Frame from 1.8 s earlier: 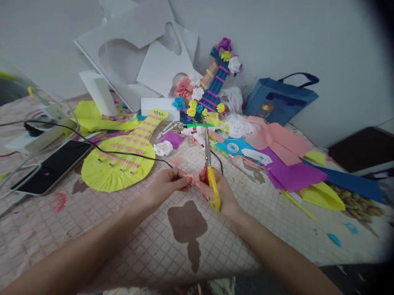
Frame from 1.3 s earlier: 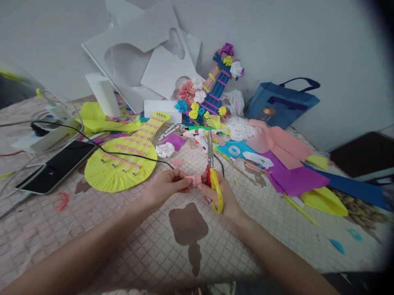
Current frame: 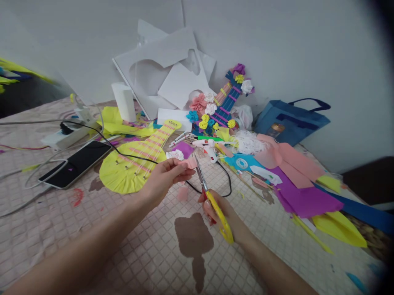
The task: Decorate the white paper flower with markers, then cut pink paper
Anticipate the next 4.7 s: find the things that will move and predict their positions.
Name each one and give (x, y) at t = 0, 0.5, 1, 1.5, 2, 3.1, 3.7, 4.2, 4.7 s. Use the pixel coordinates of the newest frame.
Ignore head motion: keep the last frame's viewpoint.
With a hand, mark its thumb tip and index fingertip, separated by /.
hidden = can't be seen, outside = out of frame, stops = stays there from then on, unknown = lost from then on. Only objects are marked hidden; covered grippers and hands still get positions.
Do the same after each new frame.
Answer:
scissors with yellow and red handles: (207, 193) (206, 195) (204, 195) (204, 196) (204, 196) (209, 187) (217, 182) stops
small piece of pink paper: (190, 164) (187, 158) (187, 166) (187, 166) (186, 166) (185, 169) (201, 200) stops
left hand: (190, 164)/(184, 168) (184, 157)/(181, 163) (189, 164)/(185, 169) (190, 163)/(184, 169) (189, 164)/(185, 169) (189, 167)/(186, 171) (207, 204)/(200, 205) (205, 199)/(200, 201) (206, 196)/(201, 196)
right hand: (201, 202)/(202, 206) (199, 206)/(201, 206) (197, 207)/(200, 207) (196, 210)/(200, 208) (196, 207)/(202, 209) (207, 192)/(202, 203) (202, 198)/(208, 193) stops

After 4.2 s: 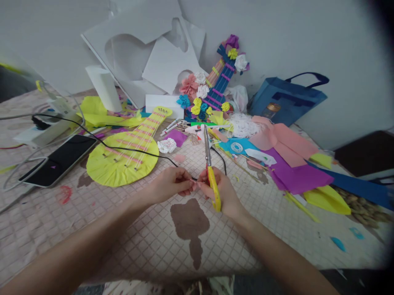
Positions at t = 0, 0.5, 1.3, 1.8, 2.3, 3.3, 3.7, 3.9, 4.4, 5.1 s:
scissors with yellow and red handles: (209, 167) (209, 168) (214, 165) stops
left hand: (198, 185)/(193, 188) (199, 182)/(194, 183) (194, 188)/(196, 185) (200, 186)/(196, 185) (201, 183)/(196, 180) (202, 184)/(196, 188) stops
right hand: (195, 184)/(202, 179) (193, 185)/(201, 179) (200, 178)/(204, 179) (199, 180)/(204, 177) (197, 182)/(202, 179) (199, 180)/(206, 176) (202, 176)/(205, 177) (201, 176)/(205, 178) (199, 181)/(205, 178) (201, 177)/(204, 177)

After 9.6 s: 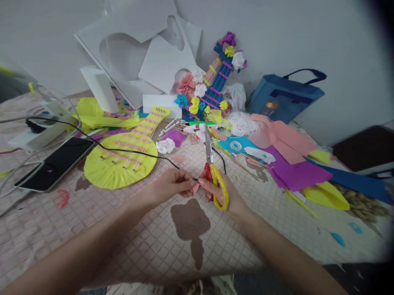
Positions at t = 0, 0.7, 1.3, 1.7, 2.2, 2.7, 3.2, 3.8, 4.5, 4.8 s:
scissors with yellow and red handles: (210, 166) (212, 165) (213, 165) (214, 164) (215, 164) (219, 162) (210, 167) (209, 167) (212, 164) (206, 172)
small piece of pink paper: (195, 187) (196, 187) (197, 185) (198, 183) (195, 178) (201, 182) (197, 186) (195, 187) (196, 180) (185, 169)
left hand: (200, 184)/(194, 190) (199, 177)/(196, 191) (203, 191)/(197, 194) (203, 194)/(197, 194) (197, 177)/(192, 181) (195, 177)/(195, 175) (198, 180)/(193, 185) (200, 180)/(193, 187) (201, 182)/(192, 186) (190, 169)/(183, 174)
right hand: (198, 180)/(202, 178) (198, 183)/(203, 178) (198, 181)/(204, 177) (200, 180)/(205, 176) (204, 172)/(204, 179) (202, 177)/(207, 175) (197, 181)/(202, 179) (197, 185)/(201, 179) (201, 176)/(203, 177) (203, 179)/(200, 184)

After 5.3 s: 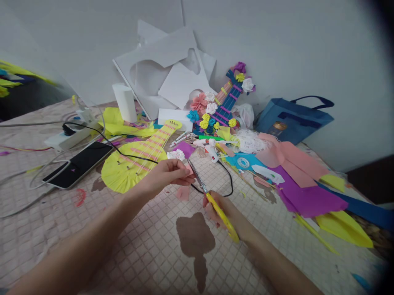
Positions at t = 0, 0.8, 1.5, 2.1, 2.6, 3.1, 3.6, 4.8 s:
scissors with yellow and red handles: (207, 194) (206, 195) (205, 195) (206, 195) (213, 183) (221, 179) (223, 185) (213, 189)
small piece of pink paper: (189, 172) (187, 172) (188, 171) (188, 171) (197, 180) (206, 196) (206, 195) (192, 183)
left hand: (193, 172)/(185, 175) (193, 172)/(186, 175) (193, 172)/(186, 175) (192, 172)/(186, 176) (198, 180)/(193, 183) (201, 195)/(207, 187) (208, 194)/(201, 198) (198, 180)/(191, 185)
right hand: (201, 207)/(207, 209) (201, 208)/(207, 210) (200, 209)/(209, 210) (202, 209)/(210, 210) (213, 191)/(207, 202) (208, 195)/(212, 195) (206, 196)/(213, 194) (210, 196)/(208, 202)

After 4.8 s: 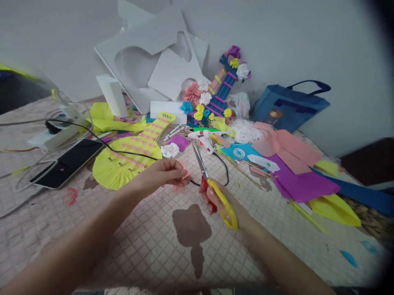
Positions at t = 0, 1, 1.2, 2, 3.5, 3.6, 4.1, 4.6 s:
scissors with yellow and red handles: (207, 180) (200, 190) stops
small piece of pink paper: (185, 176) (179, 167) stops
left hand: (190, 173)/(185, 177) (183, 166)/(180, 170) (183, 166)/(178, 170) (183, 166)/(180, 169) (181, 169)/(174, 170) stops
right hand: (204, 188)/(203, 194) (194, 204)/(200, 207) (195, 203)/(200, 207) (194, 203)/(202, 206) (197, 202)/(198, 208) (198, 203)/(198, 209) (192, 206)/(202, 210) (193, 206)/(204, 209)

